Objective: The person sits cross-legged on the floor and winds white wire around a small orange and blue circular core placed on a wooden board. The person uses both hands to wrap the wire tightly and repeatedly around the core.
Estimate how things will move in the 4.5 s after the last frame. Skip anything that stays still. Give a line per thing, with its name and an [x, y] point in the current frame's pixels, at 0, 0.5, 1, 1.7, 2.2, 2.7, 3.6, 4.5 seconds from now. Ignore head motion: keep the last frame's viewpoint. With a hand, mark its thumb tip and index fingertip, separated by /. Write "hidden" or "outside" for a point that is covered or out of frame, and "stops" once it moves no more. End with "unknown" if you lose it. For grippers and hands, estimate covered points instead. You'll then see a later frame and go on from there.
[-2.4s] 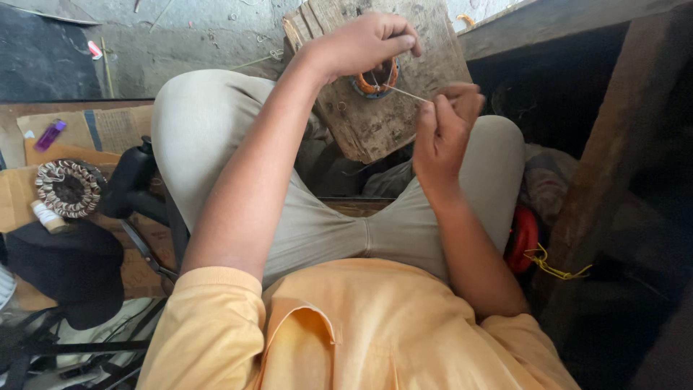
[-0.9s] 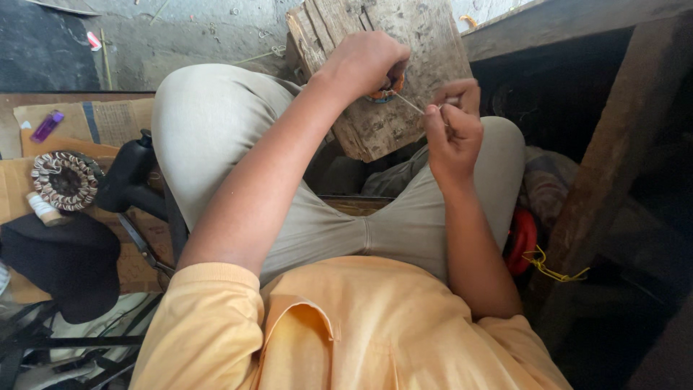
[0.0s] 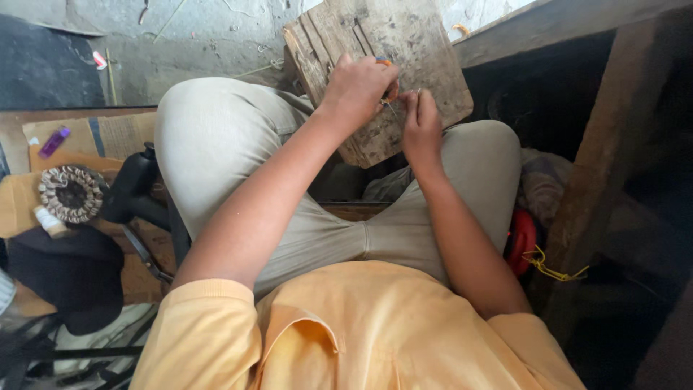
white winding string: [393, 109] [390, 106] [393, 93] [395, 89] [401, 87] [407, 78] [482, 164] [432, 94]
left hand: [381, 100]/[386, 91] [379, 97]/[388, 84] [384, 89]/[387, 90] [388, 95]/[389, 86] [393, 95]/[389, 88] [394, 92]/[389, 87] [385, 90]/[381, 88] [372, 83]/[379, 79]
right hand: [412, 91]/[406, 100] [392, 103]/[396, 113] [404, 89]/[396, 93] [409, 84]/[403, 91] [403, 89]/[413, 99] [429, 79]/[419, 77] [584, 264]/[536, 246] [521, 36]/[486, 59]

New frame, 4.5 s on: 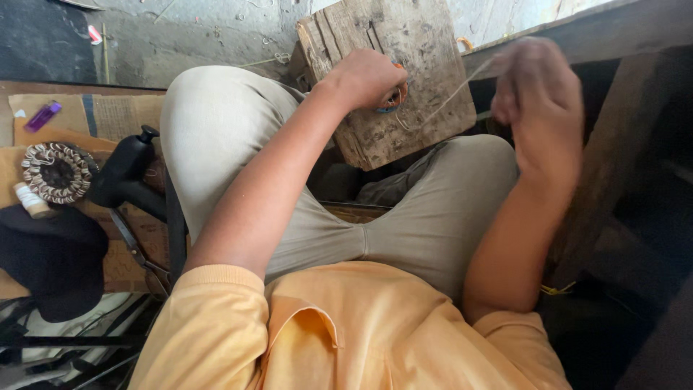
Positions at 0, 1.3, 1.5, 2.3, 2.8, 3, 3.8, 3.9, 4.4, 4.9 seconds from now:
orange and blue circular core: [390, 90] [385, 86] [384, 81] [381, 75] [379, 74] [382, 74] [380, 75] [381, 74] [383, 75] [383, 80]
white winding string: [449, 100] [432, 65] [431, 60] [431, 57] [428, 56] [430, 55] stops
left hand: [382, 88]/[389, 84] [380, 79]/[390, 75] [380, 67]/[393, 67] [375, 54]/[385, 57] [371, 56]/[386, 55] [373, 54]/[388, 55] [375, 57]/[387, 56] [372, 55]/[385, 55] [376, 60]/[387, 58] [378, 66]/[389, 63]
right hand: [539, 52]/[504, 71] [402, 136]/[405, 131] [402, 136]/[405, 132] [408, 138]/[412, 132] [417, 127]/[414, 117] [419, 135]/[416, 119] [402, 144]/[397, 131] [398, 143]/[394, 135] [409, 103]/[416, 108] [401, 103]/[408, 108]

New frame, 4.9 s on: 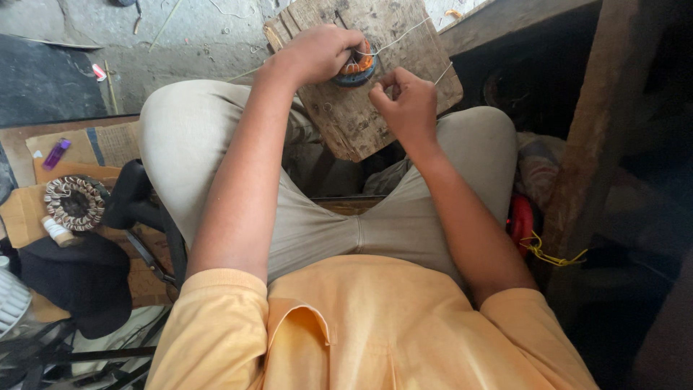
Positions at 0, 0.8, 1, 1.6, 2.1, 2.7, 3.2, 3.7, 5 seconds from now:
left hand: [349, 51]/[361, 47] [348, 63]/[362, 60] [348, 65]/[362, 61] [363, 81]/[355, 73] [358, 71]/[356, 69] [355, 62]/[354, 48] [355, 58]/[355, 46] [350, 59]/[351, 45] [348, 56]/[355, 49]
right hand: [377, 85]/[385, 90] [379, 88]/[380, 95] [372, 85]/[376, 92] [363, 93]/[381, 84] [363, 97]/[385, 85] [360, 75]/[367, 70] [383, 71]/[385, 63] [368, 108]/[375, 102] [365, 66]/[367, 63]

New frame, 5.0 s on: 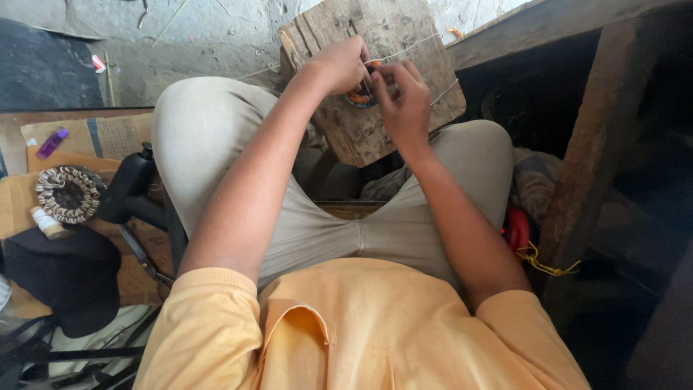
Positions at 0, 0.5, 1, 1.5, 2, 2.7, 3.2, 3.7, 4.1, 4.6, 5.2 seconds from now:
orange and blue circular core: [364, 87] [367, 85] [368, 85] [366, 85] [372, 81] [375, 76] [375, 75] [374, 73] [375, 72] [376, 69] [377, 75]
white winding string: [410, 47] [420, 144] [386, 147] [380, 85] [389, 105] [380, 98] [383, 100] [382, 87] [383, 86] hidden hidden
left hand: [356, 66]/[363, 61] [360, 74]/[371, 70] [359, 72]/[380, 73] [360, 76]/[377, 82] [366, 73]/[372, 68] [370, 94]/[377, 81] [371, 94]/[376, 84] [372, 94]/[369, 91] [369, 102]/[369, 84] [370, 90]/[373, 76] [372, 86]/[375, 85]
right hand: [376, 76]/[378, 74] [555, 173]/[541, 174] [420, 215]/[422, 209] [373, 111]/[380, 114] [443, 95]/[427, 112] [387, 103]/[390, 115] [384, 99]/[387, 111] [391, 75]/[380, 90] stops

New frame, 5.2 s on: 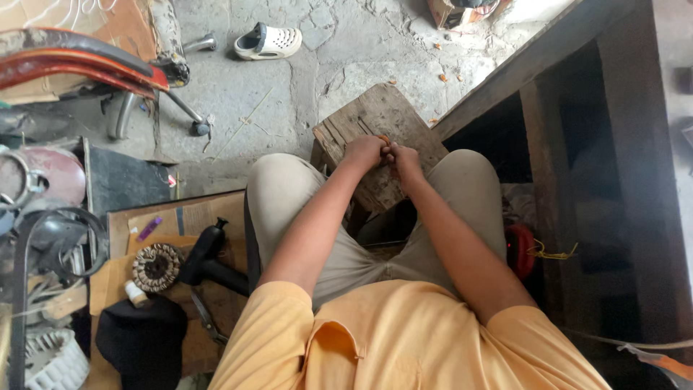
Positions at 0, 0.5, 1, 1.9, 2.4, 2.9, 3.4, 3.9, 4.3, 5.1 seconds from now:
orange and blue circular core: [383, 146] [385, 141] [385, 137] [383, 132] [381, 134] stops
white winding string: hidden hidden hidden [391, 138] [399, 134] [415, 112] [427, 109] [436, 108] [473, 92] [423, 117]
left hand: [381, 153]/[383, 153] [379, 152]/[383, 150] [388, 144]/[382, 143] [387, 138]/[383, 141] [383, 137]/[383, 135] [380, 138]/[382, 135] [381, 136]/[381, 137] [383, 135]/[382, 135] [383, 135]/[384, 136] [378, 114]/[374, 115]
right hand: [395, 143]/[386, 152] [399, 140]/[389, 150] [397, 136]/[391, 147] [394, 133]/[389, 145] [415, 116]/[405, 124] [445, 105]/[433, 112] [464, 93]/[452, 106] [474, 143]/[451, 122] [525, 136]/[509, 97] [451, 116]/[443, 89]

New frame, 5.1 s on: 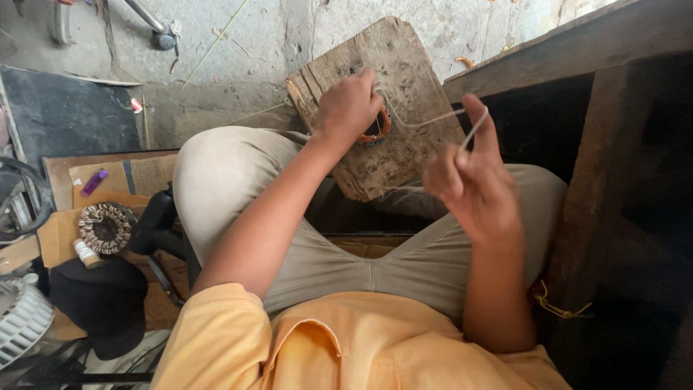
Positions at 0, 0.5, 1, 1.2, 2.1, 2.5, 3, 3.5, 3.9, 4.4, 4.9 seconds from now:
orange and blue circular core: [372, 124] [367, 121] [367, 121] [367, 121] [378, 117] [376, 120] [365, 109] [365, 110] [367, 112] [371, 121] [373, 122]
white winding string: [430, 120] [423, 82] [412, 77] [412, 76] [418, 76] stops
left hand: [371, 92]/[366, 93] [351, 71]/[346, 74] [350, 63]/[350, 70] [349, 62]/[351, 66] [386, 122]/[377, 117] [378, 114]/[370, 106] [365, 101]/[356, 99] [364, 102]/[355, 100] [367, 107]/[359, 109] [370, 121]/[365, 115] [373, 119]/[369, 114]
right hand: [467, 156]/[464, 102] [472, 96]/[485, 81] [391, 179]/[390, 180] [392, 177]/[392, 178] [404, 154]/[412, 148] [407, 136]/[415, 133] [397, 131]/[408, 129] [395, 127]/[404, 127] [388, 128]/[396, 130] [386, 133]/[399, 125] [383, 130]/[388, 124]

